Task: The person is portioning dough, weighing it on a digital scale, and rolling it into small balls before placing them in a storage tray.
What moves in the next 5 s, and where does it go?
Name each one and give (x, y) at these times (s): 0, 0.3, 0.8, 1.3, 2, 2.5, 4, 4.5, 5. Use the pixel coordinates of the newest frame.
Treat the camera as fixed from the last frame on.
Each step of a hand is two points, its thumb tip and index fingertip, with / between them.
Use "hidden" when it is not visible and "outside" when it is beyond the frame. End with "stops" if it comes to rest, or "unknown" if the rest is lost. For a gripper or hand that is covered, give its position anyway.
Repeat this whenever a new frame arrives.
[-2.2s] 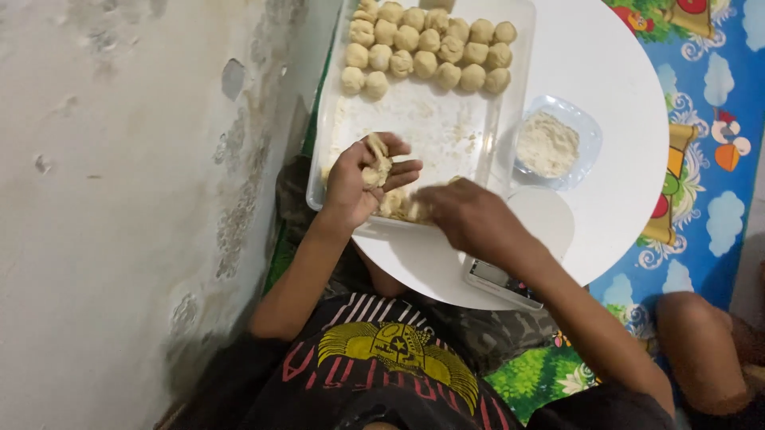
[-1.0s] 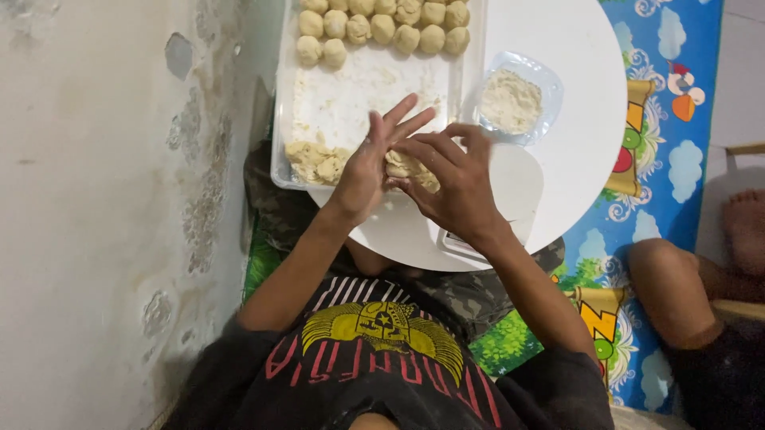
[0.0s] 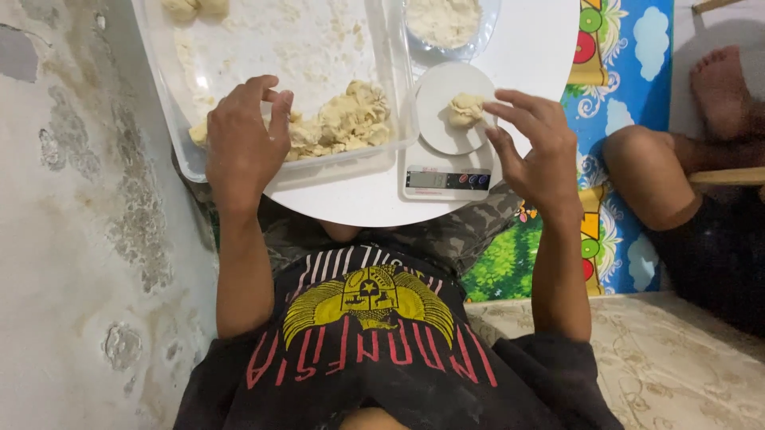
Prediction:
small piece of pale dough: (466, 110) (466, 110) (466, 110) (466, 110) (413, 73) (274, 95) (259, 111) (277, 91) (286, 73)
left hand: (286, 95)/(276, 83) (284, 98)/(275, 84) (285, 100)/(277, 85) (284, 92)/(276, 86) (317, 137)/(300, 89) (259, 118)/(270, 71) (255, 100)/(271, 102) (263, 112)/(249, 30) (282, 95)/(268, 53)
right hand: (487, 128)/(487, 105) (510, 145)/(508, 131) (508, 163)/(507, 144) (486, 130)/(480, 121) (407, 98)/(407, 63) (272, 114)/(264, 40) (288, 120)/(264, 59) (288, 112)/(291, 90) (303, 68)/(299, 85)

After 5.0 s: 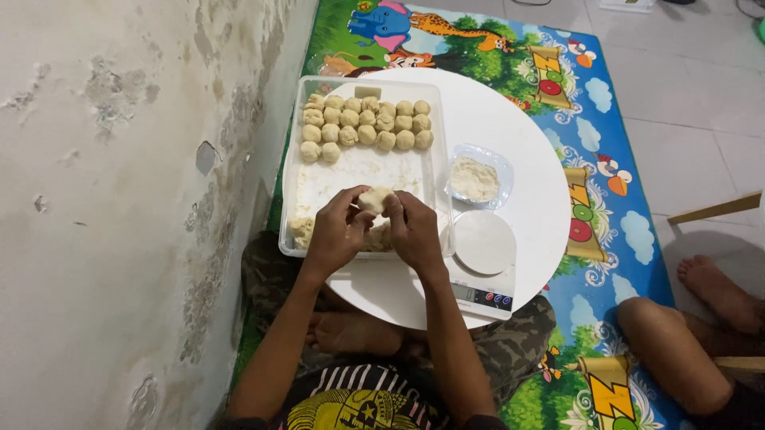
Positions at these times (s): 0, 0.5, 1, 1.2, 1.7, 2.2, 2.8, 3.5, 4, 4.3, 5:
small piece of pale dough: (375, 199) (371, 207) (382, 212) (375, 216) (374, 213) (371, 219) (458, 166) (469, 178) (503, 155) (436, 173) (368, 205)
left hand: (371, 210)/(370, 186) (368, 206)/(367, 214) (388, 226)/(383, 197) (376, 220)/(380, 203) (362, 201)/(376, 217) (358, 198)/(364, 219) (374, 209)/(378, 196) (383, 219)/(387, 212) (382, 220)/(386, 213) (377, 210)/(381, 202) (350, 196)/(349, 212)
right hand: (391, 195)/(382, 207) (367, 212)/(375, 197) (388, 203)/(391, 210) (388, 204)/(388, 224) (372, 210)/(386, 231) (370, 220)/(382, 236) (454, 175)/(466, 170) (472, 185)/(471, 174) (517, 156)/(511, 154) (447, 172)/(436, 170) (357, 228)/(367, 184)

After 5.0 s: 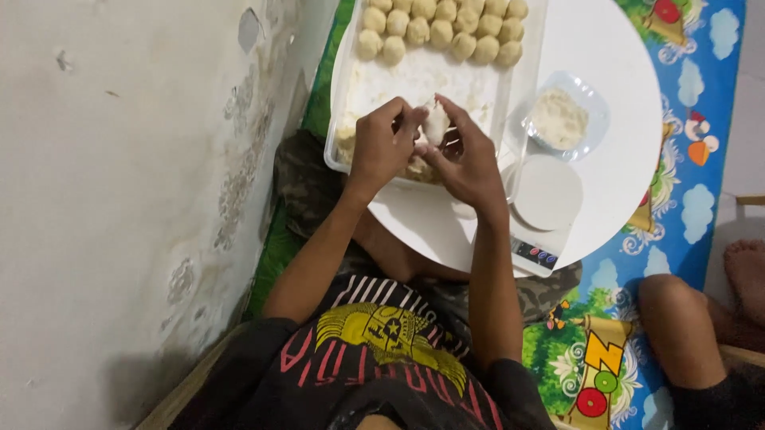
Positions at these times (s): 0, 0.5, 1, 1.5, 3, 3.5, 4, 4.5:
small piece of pale dough: (434, 123) (434, 121) (436, 130) (437, 115) (439, 116) (444, 114) (448, 109) (444, 129)
left hand: (417, 108)/(410, 127) (448, 139)/(437, 101) (434, 121)/(433, 119) (454, 123)/(435, 89) (445, 111)/(443, 109) (438, 118)/(442, 107) (438, 112)/(447, 99) (429, 122)/(437, 127)
right hand: (416, 149)/(439, 96) (431, 140)/(443, 119) (424, 149)/(445, 121) (445, 128)/(455, 114) (436, 137)/(452, 113) (460, 118)/(441, 132) (443, 120)/(448, 132) (440, 131)/(448, 156)

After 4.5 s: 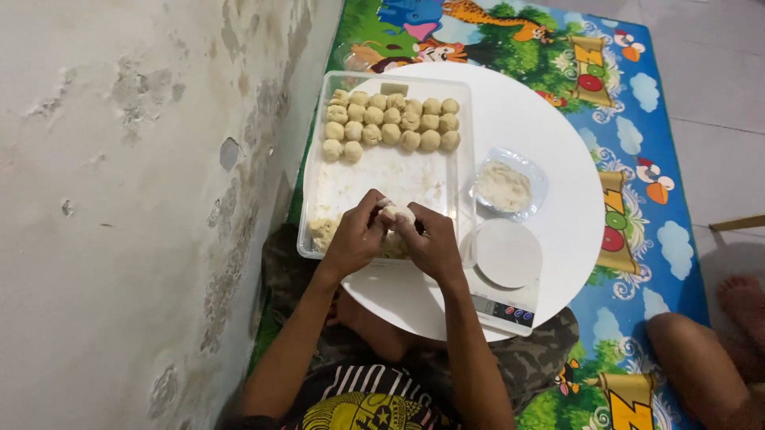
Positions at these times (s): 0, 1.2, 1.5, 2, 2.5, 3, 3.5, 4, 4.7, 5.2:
small piece of pale dough: (398, 214) (403, 214) (384, 205) (384, 207) (398, 208) (391, 209) (393, 204) (392, 213) (400, 212) (393, 221)
left hand: (383, 210)/(390, 214) (396, 218)/(405, 203) (384, 210)/(389, 197) (377, 205)/(381, 211) (399, 215)/(395, 184) (389, 218)/(390, 182) (382, 207)/(388, 191) (379, 209)/(382, 207) (386, 232)/(392, 214) (383, 210)/(383, 235)
right hand: (395, 216)/(408, 235) (393, 220)/(414, 236) (382, 232)/(398, 227) (387, 231)/(394, 211) (405, 217)/(410, 239) (395, 227)/(392, 239) (386, 223)/(398, 229) (400, 220)/(390, 217) (405, 209)/(403, 242) (395, 218)/(389, 226)

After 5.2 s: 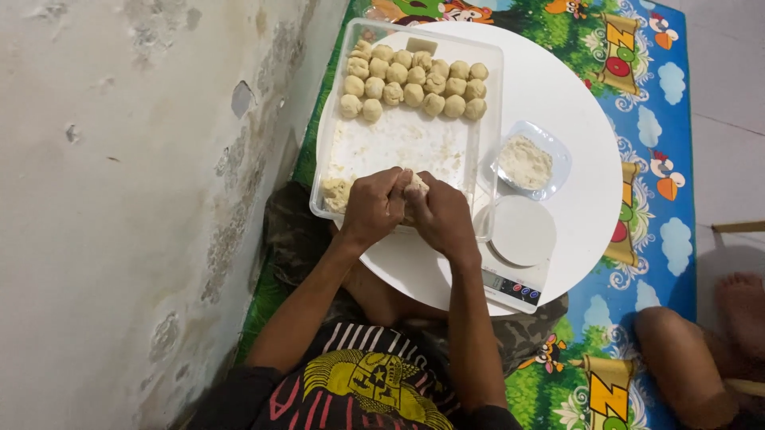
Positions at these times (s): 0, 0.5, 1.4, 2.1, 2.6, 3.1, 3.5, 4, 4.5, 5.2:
small piece of pale dough: (415, 184) (419, 180) (408, 181) (416, 183) (405, 169) (393, 176) (412, 176) stops
left hand: (407, 171)/(403, 197) (436, 200)/(410, 180) (409, 179)/(410, 186) (419, 187)/(431, 166) (392, 149)/(414, 163) (391, 161)/(404, 175) (407, 158)/(423, 166) (421, 178)/(411, 174) (413, 164)/(418, 167) (404, 177)/(409, 167)
right hand: (418, 180)/(408, 189) (435, 174)/(428, 200) (440, 190)/(414, 222) (433, 179)/(426, 207) (416, 182)/(416, 175) (425, 179)/(437, 155) (407, 196)/(412, 163) (409, 204)/(411, 183) (402, 197)/(410, 197) (419, 181)/(418, 183)

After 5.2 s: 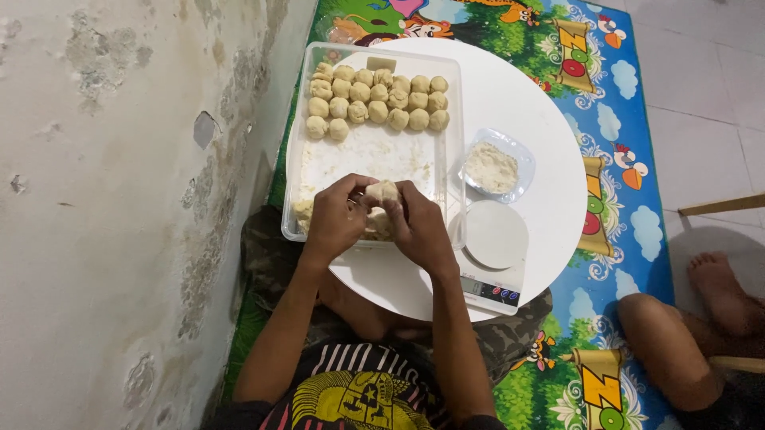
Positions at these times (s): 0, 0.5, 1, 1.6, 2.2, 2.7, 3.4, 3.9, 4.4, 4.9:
small piece of pale dough: (381, 193) (387, 195) (375, 204) (387, 197) (385, 212) (368, 195) (388, 200) (376, 192) (395, 210) (386, 203)
left hand: (373, 194)/(377, 184) (381, 197)/(383, 182) (360, 192)/(370, 197) (373, 194)/(387, 179) (406, 220)/(384, 201) (361, 191)/(370, 207) (394, 204)/(388, 189) (363, 183)/(372, 197) (393, 220)/(384, 220) (371, 191)/(382, 195)
right hand: (387, 197)/(388, 199) (394, 197)/(398, 207) (391, 209)/(386, 231) (391, 207)/(394, 229) (426, 228)/(392, 246) (385, 202)/(391, 208) (405, 191)/(402, 191) (382, 203)/(384, 178) (395, 202)/(393, 198) (373, 216)/(381, 183)

